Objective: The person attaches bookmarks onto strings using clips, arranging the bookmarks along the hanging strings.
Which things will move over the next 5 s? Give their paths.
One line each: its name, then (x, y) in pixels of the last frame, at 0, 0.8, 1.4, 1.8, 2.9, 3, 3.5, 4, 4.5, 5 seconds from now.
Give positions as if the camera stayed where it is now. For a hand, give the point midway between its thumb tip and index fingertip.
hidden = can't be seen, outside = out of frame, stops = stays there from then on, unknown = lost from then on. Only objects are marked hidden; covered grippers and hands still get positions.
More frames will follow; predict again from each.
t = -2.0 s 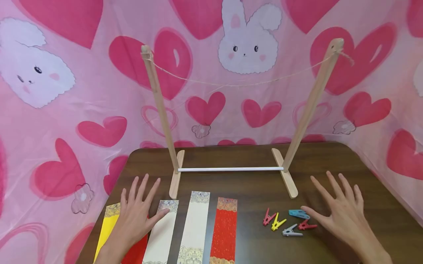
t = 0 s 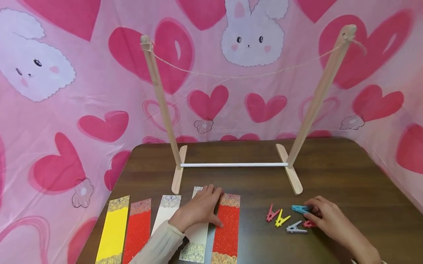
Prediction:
red bookmark with patterned ends: (227, 229) (231, 235) (235, 239) (234, 239) (211, 196) (208, 190) (192, 181) (180, 167) (167, 145) (159, 126)
blue clip: (301, 210) (301, 209) (301, 210) (301, 211) (300, 197) (298, 196) (293, 189) (286, 178) (274, 162) (265, 149)
left hand: (224, 213) (227, 210) (227, 223) (227, 219) (213, 174) (209, 172) (194, 156) (182, 143) (167, 117) (158, 97)
right hand: (306, 213) (307, 215) (307, 215) (306, 215) (305, 202) (304, 201) (299, 192) (291, 178) (278, 158) (267, 151)

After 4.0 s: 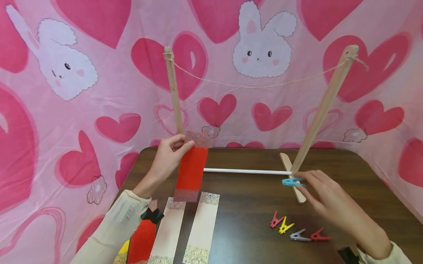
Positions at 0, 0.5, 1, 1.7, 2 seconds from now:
red bookmark with patterned ends: (192, 167) (181, 146) (175, 128) (171, 110) (173, 107)
blue clip: (291, 183) (281, 167) (274, 153) (257, 114) (239, 86)
left hand: (194, 145) (181, 120) (174, 101) (170, 83) (173, 79)
right hand: (296, 183) (284, 162) (275, 155) (257, 112) (241, 79)

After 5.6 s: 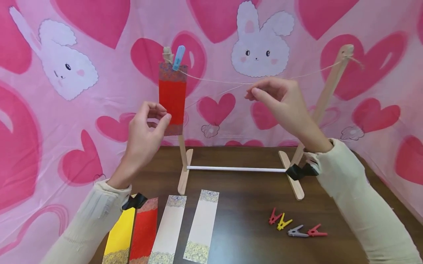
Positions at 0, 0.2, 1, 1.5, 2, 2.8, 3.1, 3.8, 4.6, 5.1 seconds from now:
white bookmark with patterned ends: (202, 227) (202, 227) (202, 227) (202, 227) (202, 227) (202, 227) (205, 228) (208, 223) (211, 214) (214, 199)
left hand: (164, 112) (167, 119) (178, 149) (183, 172) (195, 191) (205, 205) (205, 214) (209, 223) (214, 206) (213, 195)
right hand: (251, 90) (258, 101) (276, 145) (287, 164) (299, 182) (294, 205) (287, 215) (283, 222) stops

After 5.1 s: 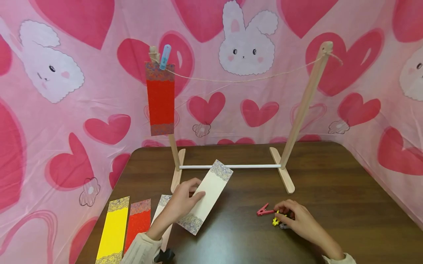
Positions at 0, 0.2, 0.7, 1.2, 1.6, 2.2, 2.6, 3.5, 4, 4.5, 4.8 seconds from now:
white bookmark with patterned ends: (206, 197) (205, 191) (199, 182) (192, 176) (191, 166) (186, 148) (183, 141) (181, 125) (181, 119) (184, 115) (185, 121)
grey clip: (284, 226) (284, 226) (285, 220) (290, 218) (294, 208) (281, 166) (266, 156) (234, 111) (211, 77) (199, 64) (198, 68)
left hand: (204, 193) (203, 188) (195, 180) (188, 175) (186, 164) (181, 147) (179, 140) (176, 122) (176, 117) (180, 112) (181, 119)
right hand: (276, 216) (278, 217) (283, 220) (288, 211) (295, 211) (280, 171) (266, 161) (235, 107) (213, 76) (199, 56) (198, 61)

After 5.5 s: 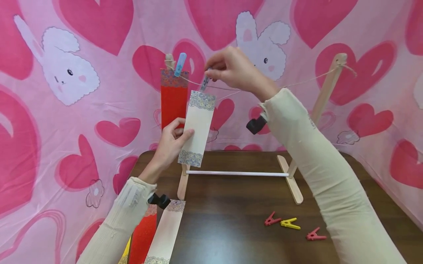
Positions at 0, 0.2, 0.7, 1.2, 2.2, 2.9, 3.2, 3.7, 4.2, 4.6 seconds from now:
grey clip: (206, 82) (206, 85) (202, 92) stops
left hand: (193, 127) (192, 126) (190, 128) (185, 138) (179, 169) (173, 187) (172, 194) (176, 204) (170, 209) (167, 215)
right hand: (204, 74) (203, 76) (200, 84) (205, 87) (237, 132) (268, 160) (279, 174) (300, 193) (318, 209) (322, 220)

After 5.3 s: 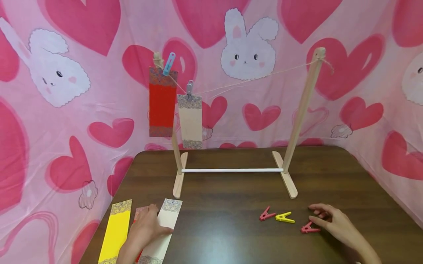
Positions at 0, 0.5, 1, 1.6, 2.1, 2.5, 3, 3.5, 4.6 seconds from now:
white bookmark with patterned ends: (163, 235) (161, 233) (165, 229) (179, 221) (188, 214) (195, 200) (204, 183) (206, 168) (215, 147)
red clip: (309, 229) (309, 229) (307, 229) (308, 218) (312, 196) (310, 184) (299, 167) (288, 149) (263, 110)
left hand: (164, 227) (161, 225) (167, 216) (178, 209) (184, 205) (189, 194) (197, 179) (199, 165) (206, 142)
right hand: (312, 216) (310, 216) (308, 225) (310, 221) (316, 198) (314, 183) (307, 168) (293, 148) (262, 110)

